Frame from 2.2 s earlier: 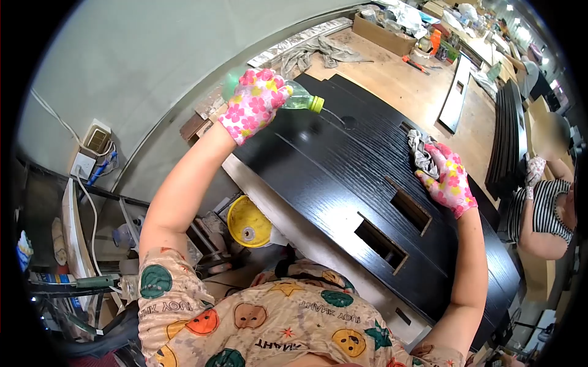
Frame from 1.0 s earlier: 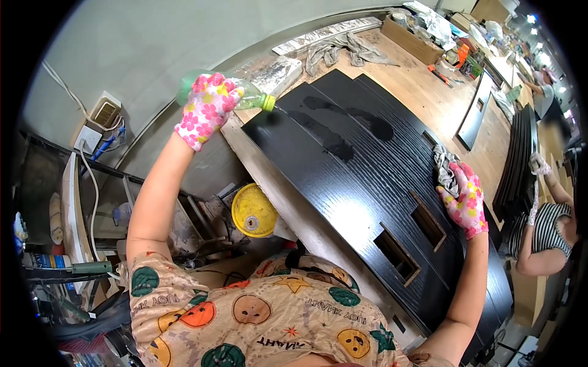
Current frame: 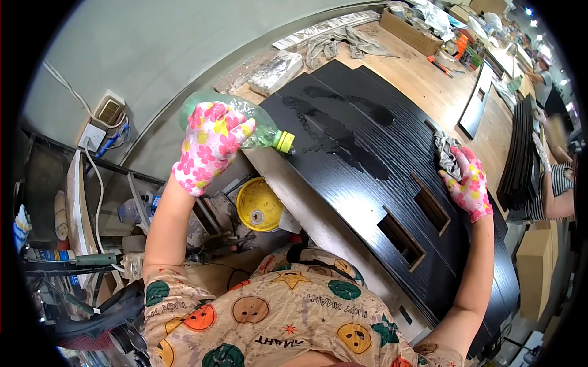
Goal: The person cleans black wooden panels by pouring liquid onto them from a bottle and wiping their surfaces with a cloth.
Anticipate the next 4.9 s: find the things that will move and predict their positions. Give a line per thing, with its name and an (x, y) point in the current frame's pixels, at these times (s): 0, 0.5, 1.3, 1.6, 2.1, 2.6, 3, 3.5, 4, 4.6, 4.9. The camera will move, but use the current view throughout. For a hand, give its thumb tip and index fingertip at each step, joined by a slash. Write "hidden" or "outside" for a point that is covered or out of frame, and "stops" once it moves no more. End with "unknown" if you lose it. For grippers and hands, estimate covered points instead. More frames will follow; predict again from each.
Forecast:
green plastic bottle: (236, 124) (202, 111) (266, 94) stops
gray wiping cloth: (447, 154) (447, 154) (450, 158) (437, 117) (370, 108) (327, 83) (400, 122) (408, 115) (413, 130) (365, 156) (272, 80)
left hand: (232, 141)/(254, 121) (206, 119)/(215, 101) (261, 110)/(253, 99) (402, 222)/(412, 195) (445, 231)/(449, 185) (444, 233)/(451, 185) (442, 232)/(445, 188) (440, 234)/(446, 189) (440, 233)/(444, 189) (437, 237)/(442, 216) (437, 223)/(446, 207)
right hand: (444, 175)/(453, 149) (445, 176)/(454, 149) (450, 169)/(453, 152) (445, 127)/(444, 109) (379, 130)/(370, 111) (351, 109)/(338, 94) (409, 144)/(398, 125) (413, 132)/(405, 116) (420, 151)/(411, 133) (384, 188)/(366, 171) (291, 99)/(278, 87)

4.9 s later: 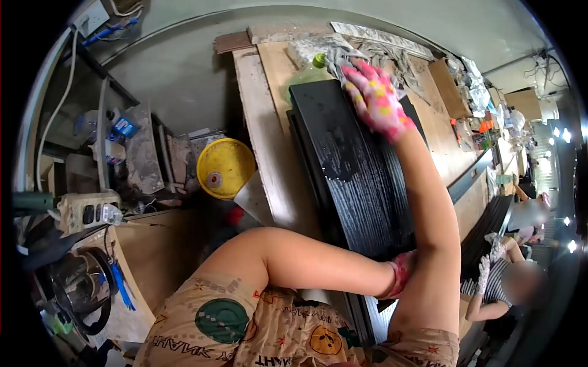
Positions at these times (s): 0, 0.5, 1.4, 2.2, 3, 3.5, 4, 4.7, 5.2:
gray wiping cloth: (345, 66) (298, 64) (392, 209) (440, 268) (454, 244) (445, 277) (416, 336) (411, 292) (403, 344)
left hand: (412, 277)/(423, 266) (403, 282)/(415, 275) (399, 138)/(409, 117) (400, 129)/(405, 117) (428, 165)/(433, 155) stops
right hand: (352, 99)/(346, 78) (312, 106)/(294, 81) (363, 251)/(378, 225) (427, 264)/(430, 257) (435, 256)/(443, 240) (434, 301)/(440, 295) (402, 338)/(414, 329) (371, 305)/(398, 294) (370, 342)/(396, 336)

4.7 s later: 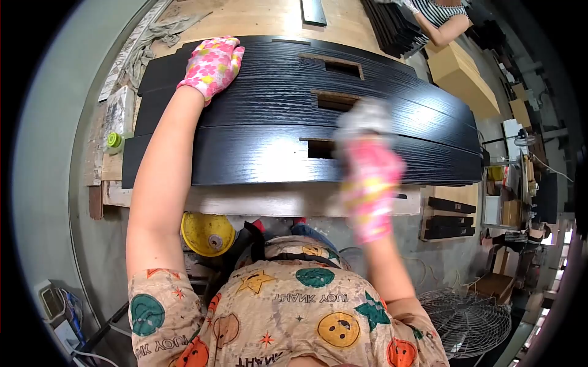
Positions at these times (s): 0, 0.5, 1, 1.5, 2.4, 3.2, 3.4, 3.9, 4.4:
gray wiping cloth: (365, 126) (430, 156) (466, 140) (462, 114) (422, 74) (447, 138) (456, 145) (391, 94) (384, 67)
left hand: (240, 50)/(233, 44) (238, 51)/(234, 44) (232, 49)/(232, 41) (311, 56)/(306, 43) (314, 51)/(309, 44) (309, 51)/(304, 43) (304, 52)/(300, 42) (312, 54)/(309, 43) (318, 55)/(306, 44)
right hand: (356, 176)/(356, 144) (407, 187)/(414, 159) (456, 154)/(457, 143) (458, 132)/(455, 128) (431, 92)/(425, 87) (440, 169)/(445, 151) (454, 175)/(454, 162) (419, 123)/(412, 110) (397, 108)/(387, 92)

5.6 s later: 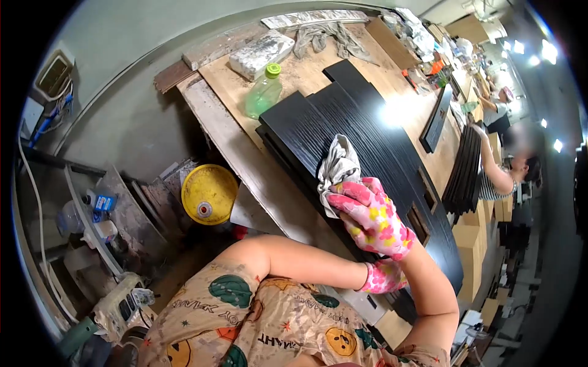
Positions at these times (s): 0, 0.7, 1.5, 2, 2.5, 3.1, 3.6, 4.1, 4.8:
gray wiping cloth: (339, 172) (281, 91) (380, 98) (354, 65) (361, 84) (346, 292) (327, 259) stops
black wooden panel with cutout: (390, 252) (390, 252) (390, 252) (390, 252) (390, 252) (390, 252) (395, 248) (400, 243) (402, 218)
left hand: (397, 280)/(406, 270) (398, 285)/(406, 276) (418, 235)/(431, 204) (420, 238)/(430, 206) (419, 240)/(426, 215) (271, 97)/(257, 83) (255, 88)/(256, 82) (277, 68)/(268, 71) (327, 80)/(298, 76)
right hand: (344, 212)/(327, 197) (302, 138)/(289, 123) (394, 133)/(388, 122) (370, 96)/(362, 86) (378, 114)/(369, 103) (360, 309)/(361, 302) (445, 317)/(444, 312) (452, 317)/(448, 318) (454, 300)/(451, 304)

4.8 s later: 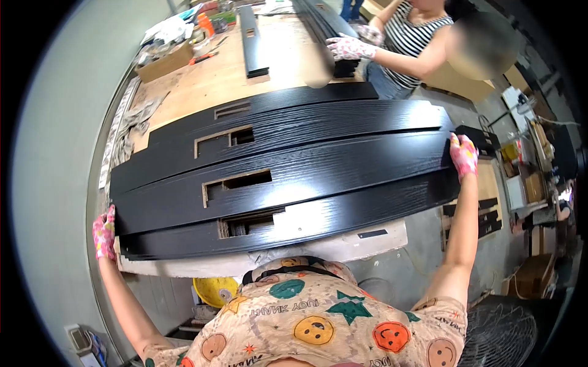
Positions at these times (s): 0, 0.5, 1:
black wooden panel with cutout: (237, 187) (210, 154) (218, 144)
black wooden panel with cutout: (239, 193) (211, 160) (218, 147)
left hand: (112, 207)/(111, 220) (95, 188)/(96, 196) (107, 170)/(109, 174)
right hand: (451, 133)/(456, 139) (446, 108)/(450, 111) (424, 92)/(436, 107)

